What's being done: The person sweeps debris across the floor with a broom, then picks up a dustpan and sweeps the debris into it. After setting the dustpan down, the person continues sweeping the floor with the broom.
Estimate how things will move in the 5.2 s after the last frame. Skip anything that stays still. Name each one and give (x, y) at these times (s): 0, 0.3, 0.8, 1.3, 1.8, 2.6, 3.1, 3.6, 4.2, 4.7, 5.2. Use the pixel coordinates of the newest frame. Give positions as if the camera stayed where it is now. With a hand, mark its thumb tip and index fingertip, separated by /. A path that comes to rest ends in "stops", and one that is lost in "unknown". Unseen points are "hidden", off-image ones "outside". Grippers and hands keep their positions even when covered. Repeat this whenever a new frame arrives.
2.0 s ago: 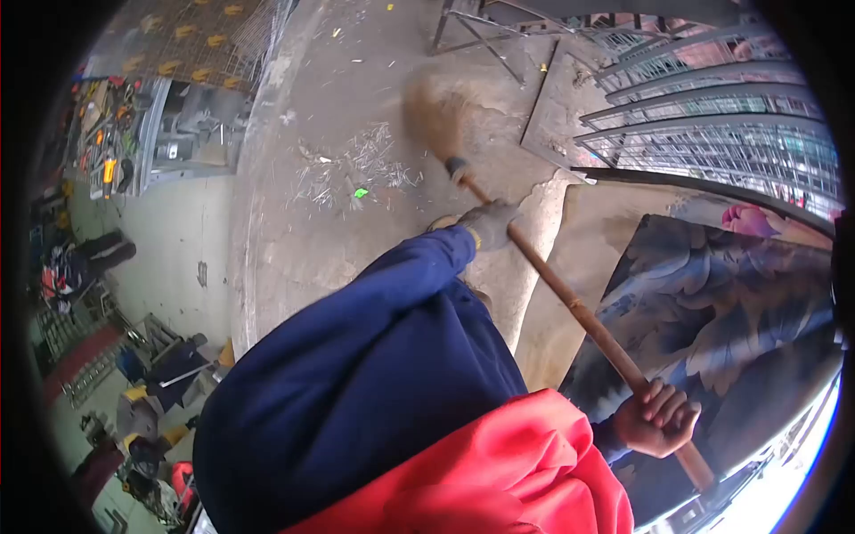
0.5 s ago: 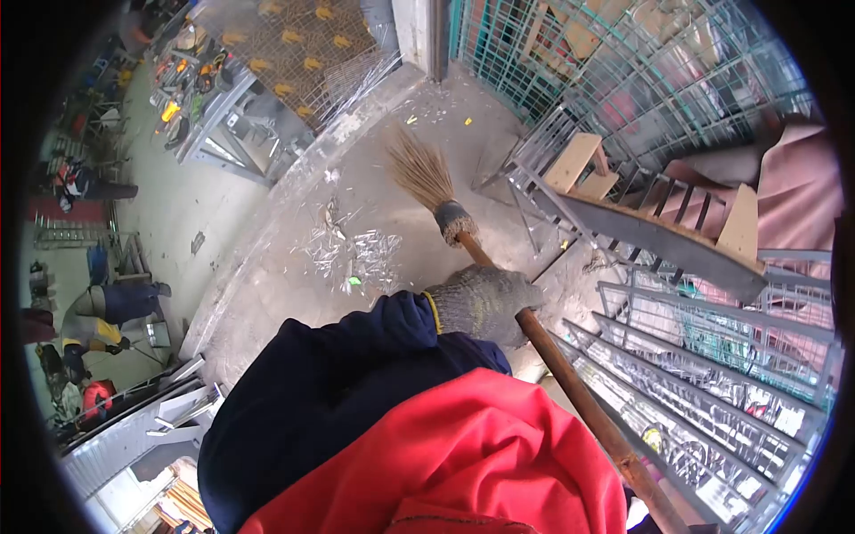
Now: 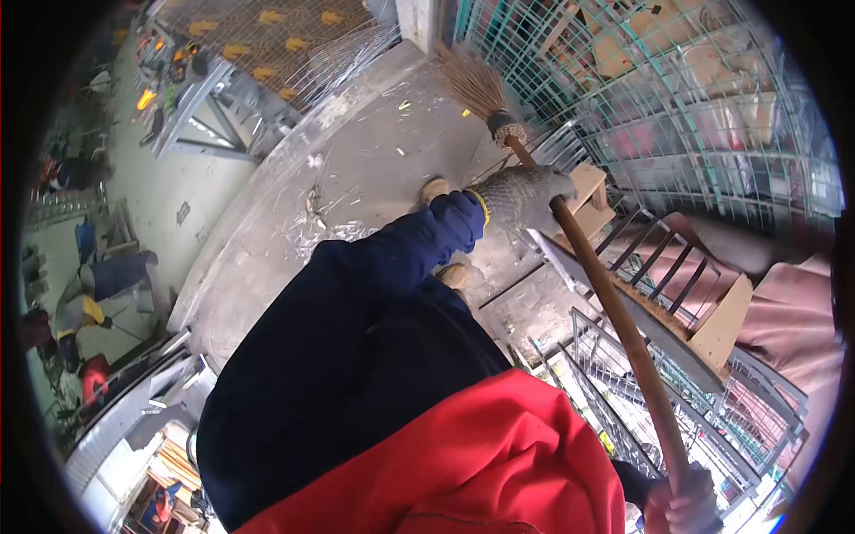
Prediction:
straw broom with wooden handle: (561, 214) (510, 145) (510, 97) (533, 100) (552, 117) (516, 104) (520, 78) (505, 68) (508, 107) (491, 87) (505, 70)
left hand: (549, 219)/(557, 205) (511, 167)/(510, 161) (514, 141)/(512, 132) (537, 140)/(540, 129) (547, 154)/(553, 147) (511, 139)/(515, 137) (510, 118)/(518, 116) (497, 112)/(497, 112) (495, 152)/(495, 152) (490, 135)/(493, 135) (506, 116)/(508, 114)
right hand: outside/(687, 533) (750, 282)/(716, 303) (782, 240)/(760, 251) (816, 288)/(793, 300) unknown

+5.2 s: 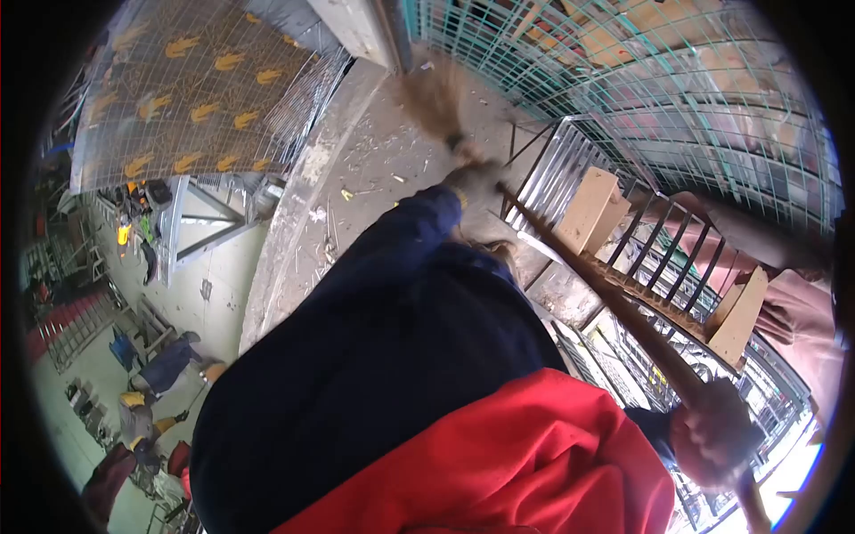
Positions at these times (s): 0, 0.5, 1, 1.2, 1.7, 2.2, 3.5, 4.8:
straw broom with wooden handle: (518, 207) (599, 237) (583, 303) (590, 258) (600, 199) (310, 191) (349, 363) (295, 426)
thin metal rod: hidden (509, 170) (509, 170) (509, 170) (509, 170) hidden (441, 169) hidden
left hand: (514, 187)/(515, 183) (573, 236)/(581, 231) (554, 295)/(561, 291) (563, 257)/(569, 255) (570, 186)/(573, 178) (350, 190)/(348, 170) (244, 388)/(239, 401) (263, 444)/(273, 439)
right hand: (728, 465)/(709, 461) (721, 505)/(697, 506) outside (708, 518)/(693, 519) unknown

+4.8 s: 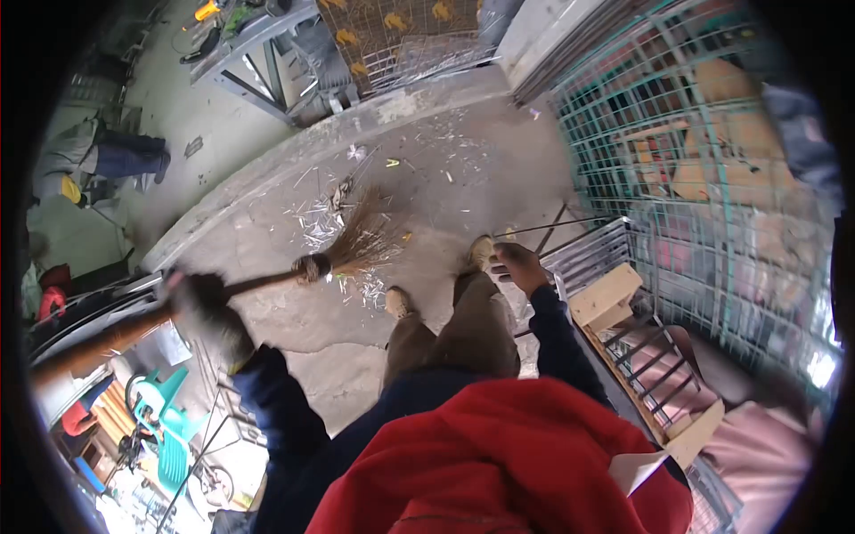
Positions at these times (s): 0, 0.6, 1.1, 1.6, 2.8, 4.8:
straw broom with wooden handle: (243, 287) (525, 402) (653, 239) (685, 267) (507, 243) (614, 239)
left hand: (178, 277)/(195, 282) (529, 382)/(524, 367) (645, 247)/(637, 237) (680, 289)/(662, 274) (502, 240)/(502, 239) (596, 251)/(596, 244)
right hand: (499, 254)/(494, 255) outside (751, 369)/(743, 356) (816, 395)/(801, 407) (599, 352)/(597, 336) (733, 426)/(722, 430)

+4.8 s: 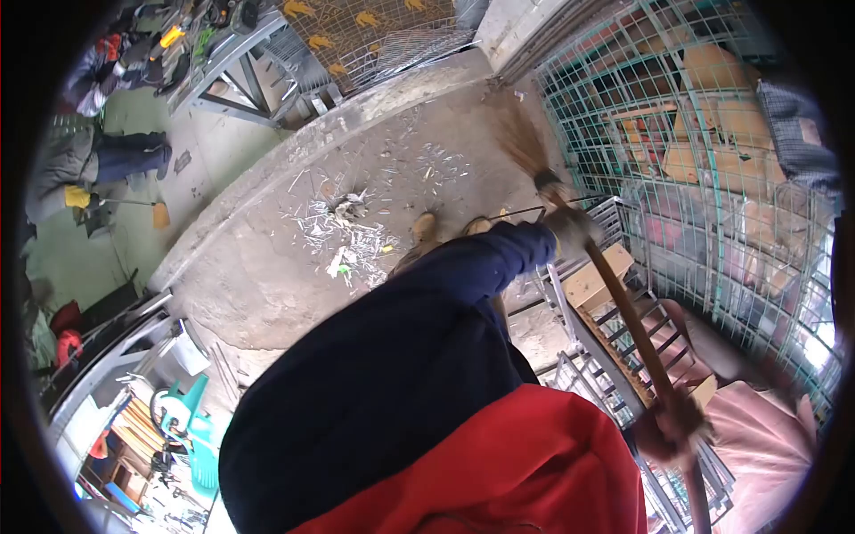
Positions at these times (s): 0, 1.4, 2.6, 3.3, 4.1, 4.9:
straw broom with wooden handle: (592, 250) (555, 334) (537, 373) (509, 501) (465, 475) (479, 462)
left hand: (580, 251)/(580, 244) (545, 337)/(546, 321) (511, 333)/(513, 323) (491, 480)/(496, 475) (451, 456)/(454, 450) (476, 435)/(483, 441)
right hand: (690, 430)/(681, 432) (722, 513)/(693, 515) (603, 456)/(590, 456) outside outside outside

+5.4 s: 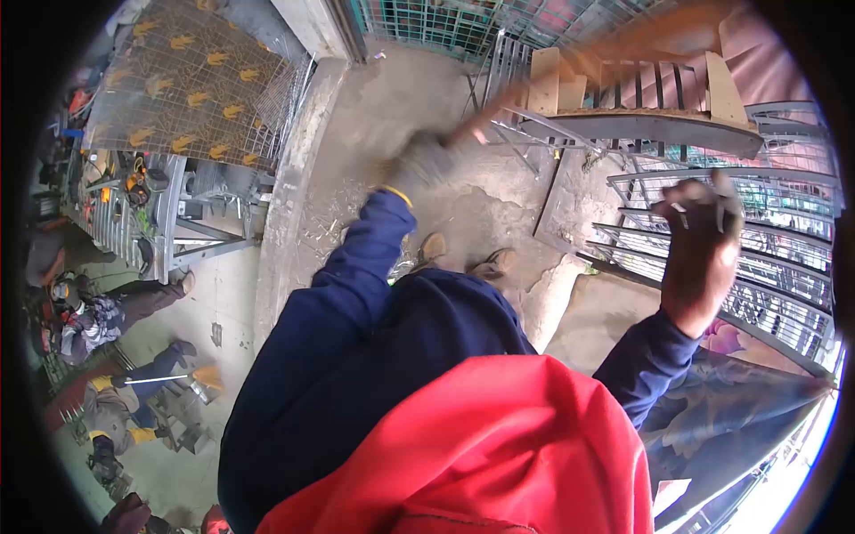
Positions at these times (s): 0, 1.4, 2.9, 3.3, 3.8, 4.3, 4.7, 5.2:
straw broom with wooden handle: (461, 133) outside outside outside outside outside (290, 63) (228, 97)
right hand: (727, 235)/(710, 178) (559, 58)/(552, 68) (353, 79)/(348, 84) (345, 78)/(339, 90) (458, 6)/(455, 23) unknown

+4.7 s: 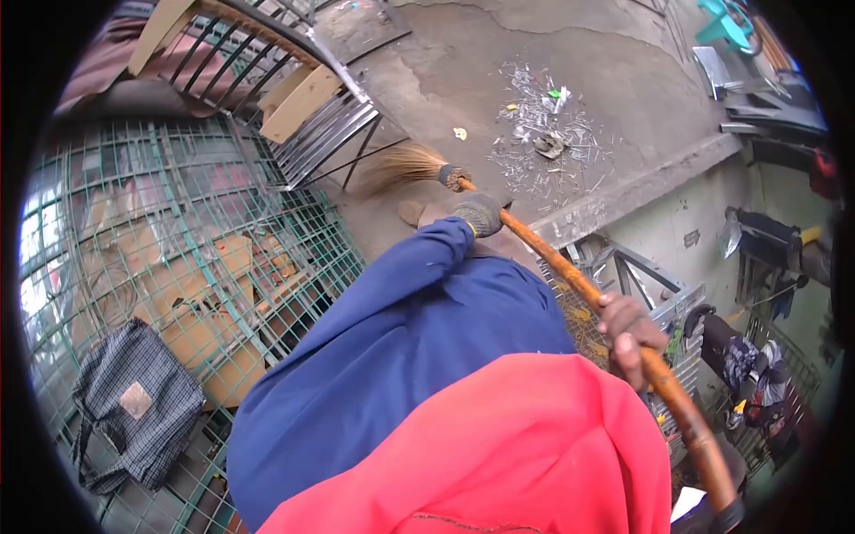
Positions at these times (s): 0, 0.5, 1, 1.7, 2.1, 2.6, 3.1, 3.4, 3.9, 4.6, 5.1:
straw broom with wooden handle: (518, 228) (586, 271) (574, 268) (542, 201) (607, 259) (606, 117) (526, 67) (568, 49) (554, 38) (636, 200) (618, 202)
left hand: (509, 223)/(511, 214) (593, 301)/(595, 288) (573, 292)/(573, 279) (528, 209)/(531, 201) (602, 278)/(604, 266) (594, 140)/(594, 126) (530, 90)/(527, 86) (580, 86)/(581, 86) (567, 95)/(570, 93) (652, 241)/(649, 227) (601, 217)/(610, 207)
right hand: (645, 348)/(642, 350) (741, 438)/(722, 452) (765, 371)/(750, 395) (708, 285)/(694, 303) (772, 408)/(755, 424) (802, 261)/(789, 276) (716, 48)/(715, 59) unknown

